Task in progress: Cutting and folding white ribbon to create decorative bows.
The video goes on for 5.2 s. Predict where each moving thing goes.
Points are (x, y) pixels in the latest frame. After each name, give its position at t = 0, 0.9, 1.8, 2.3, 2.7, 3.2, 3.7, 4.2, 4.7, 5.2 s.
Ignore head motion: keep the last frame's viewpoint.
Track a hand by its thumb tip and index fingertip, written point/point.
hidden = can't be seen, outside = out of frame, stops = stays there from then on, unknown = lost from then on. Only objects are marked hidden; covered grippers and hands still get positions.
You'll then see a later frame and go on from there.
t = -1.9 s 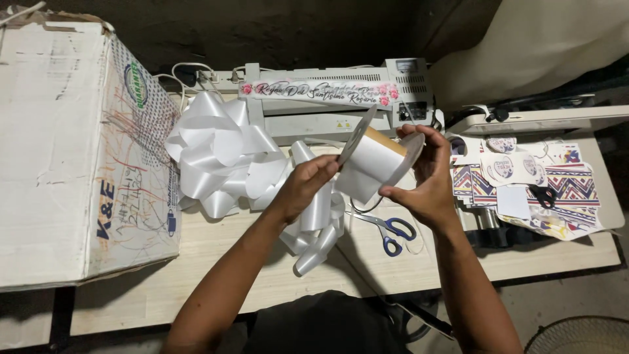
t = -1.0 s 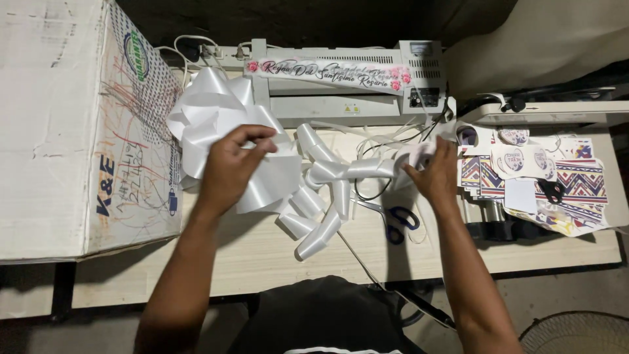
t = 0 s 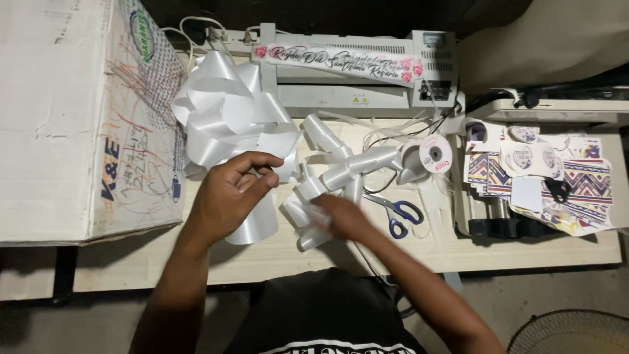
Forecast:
length of white satin ribbon: (295, 197) (408, 172) (390, 108) (385, 136) (422, 92) (406, 113) (432, 102) (336, 179) (383, 133) (350, 187)
left hand: (275, 180)/(279, 166) (317, 178)/(315, 142) (278, 162)/(277, 158) (331, 173)/(327, 160) (306, 163)/(302, 158) (335, 165)/(330, 155) (305, 162)/(299, 155) (367, 207)/(364, 198) (339, 153)/(338, 144) (360, 180)/(359, 160)
right hand: (313, 223)/(312, 200) (485, 139)/(487, 131) (523, 82)/(536, 57) (447, 120)/(445, 111) (529, 94)/(561, 71) (488, 88)/(492, 82) unknown

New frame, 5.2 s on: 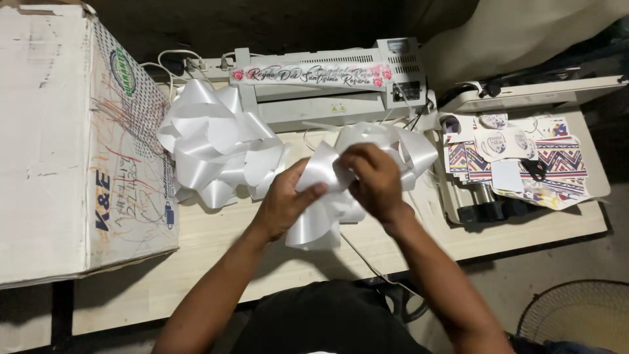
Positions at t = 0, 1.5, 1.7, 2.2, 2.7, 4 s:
length of white satin ribbon: (322, 192) (336, 197) (346, 187) (307, 196) (347, 175) (316, 182)
left hand: (329, 184)/(329, 166) (294, 169)/(294, 173) (272, 165)/(272, 168) (299, 162)/(296, 165) (274, 146)/(269, 148) (300, 189)/(298, 166)
right hand: (342, 165)/(344, 158) (397, 172)/(395, 171) (433, 149)/(430, 150) (304, 225)/(310, 180) (382, 150)/(380, 138) (335, 193)/(337, 181)

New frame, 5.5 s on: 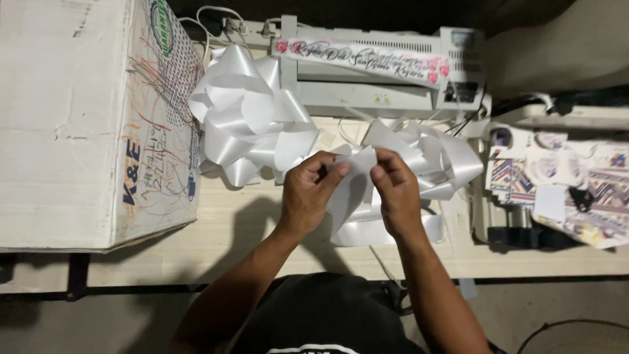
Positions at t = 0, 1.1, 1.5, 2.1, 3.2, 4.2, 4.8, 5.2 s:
length of white satin ribbon: (352, 187) (352, 187) (352, 188) (357, 200) (308, 159) (340, 162) (342, 160) (380, 209)
left hand: (346, 167)/(347, 167) (340, 168)/(333, 174) (341, 171)/(333, 176) (354, 178)/(348, 176) (188, 80)/(187, 90) (169, 99)/(173, 107) (205, 124)/(203, 130) (369, 200)/(375, 171)
right hand: (369, 169)/(373, 153) (368, 175)/(365, 168) (369, 176)/(364, 171) (367, 184)/(362, 177) (400, 215)/(399, 206) (487, 209)/(483, 209) (470, 197)/(465, 196) (405, 217)/(406, 212)

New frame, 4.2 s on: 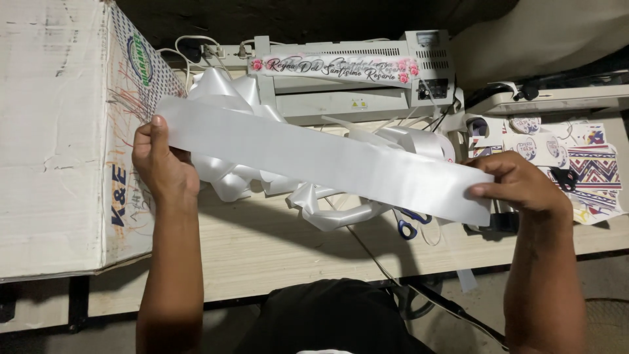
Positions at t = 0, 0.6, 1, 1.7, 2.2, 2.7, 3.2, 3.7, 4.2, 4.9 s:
length of white satin ribbon: (324, 162) (327, 160) (365, 203) (342, 187) (324, 100) (313, 179) (335, 179) (293, 115) (325, 73) (321, 191)
left hand: (156, 119)/(160, 126) (194, 140)/(193, 145) (352, 195)/(357, 167) (327, 145)/(338, 150) (224, 101)/(230, 103) (297, 154)/(295, 163) (283, 151)/(276, 161) (194, 102)/(211, 97) (163, 102)/(183, 101) (301, 167)/(298, 174)
right hand: (473, 193)/(470, 194) (454, 183)/(450, 183) (390, 208)/(392, 204) (365, 166)/(347, 169) (505, 115)/(518, 121) (374, 193)/(371, 162) (409, 189)/(399, 177) (405, 158)/(407, 145) (512, 113)/(534, 101) (361, 206)/(356, 186)

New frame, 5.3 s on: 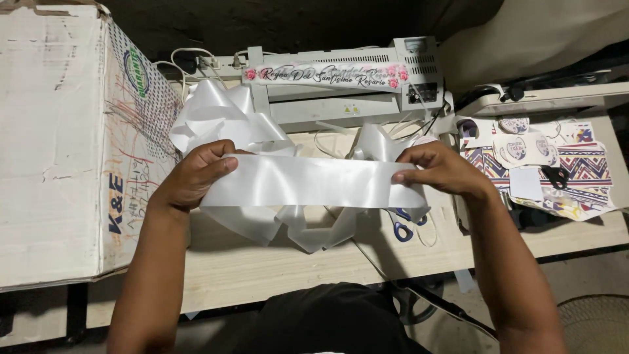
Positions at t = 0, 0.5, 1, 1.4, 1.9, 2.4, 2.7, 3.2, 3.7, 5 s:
length of white satin ribbon: (310, 182) (312, 181) (316, 187) (334, 215) (303, 211) (293, 198) (291, 193) (298, 193) (307, 199) (308, 199)
blue-handled scissors: (401, 223) (401, 223) (401, 223) (401, 223) (401, 223) (403, 216) (443, 193) (336, 228) stops
left hand: (236, 161)/(227, 170) (237, 161)/(229, 171) (256, 181)/(256, 176) (345, 213)/(342, 203) (322, 186)/(322, 186) (299, 170)/(299, 177) (295, 169)/(298, 171) (303, 175)/(309, 170) (314, 187)/(322, 182) (316, 187)/(326, 179)
right hand: (396, 179)/(395, 178) (392, 172)/(389, 169) (389, 173)/(390, 174) (347, 201)/(348, 198) (388, 191)/(394, 189) (415, 233)/(416, 217) (448, 224)/(450, 208) (351, 270)/(349, 251) (348, 263)/(349, 246) (348, 262)/(355, 259)

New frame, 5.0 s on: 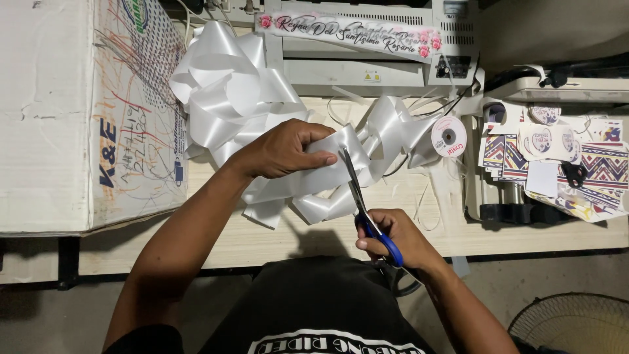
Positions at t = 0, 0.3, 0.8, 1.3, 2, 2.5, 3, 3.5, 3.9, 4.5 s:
length of white satin ribbon: (322, 172) (324, 176) (325, 176) (328, 183) (329, 188) (328, 190) (326, 196) (322, 196) (304, 186) (315, 183)
blue-handled scissors: (367, 218) (365, 218) (366, 218) (367, 216) (366, 216) (365, 216) (364, 213) (380, 211) (411, 204) (414, 229)
left hand: (334, 161)/(344, 153) (337, 168)/(345, 160) (337, 166)/(347, 155) (344, 174)/(351, 163) (345, 179)/(328, 179) (346, 180)/(351, 175) (345, 186)/(362, 174) (339, 192)/(348, 183) (315, 172)/(321, 173) (332, 172)/(334, 172)
right hand: (356, 243)/(364, 240) (355, 249)/(359, 234) (354, 241)/(363, 238) (353, 241)/(358, 232) (354, 242)/(358, 235) (352, 238)/(360, 235) (351, 235)/(359, 232) (364, 232)/(369, 221) (422, 221)/(421, 203) (366, 193)/(364, 181)

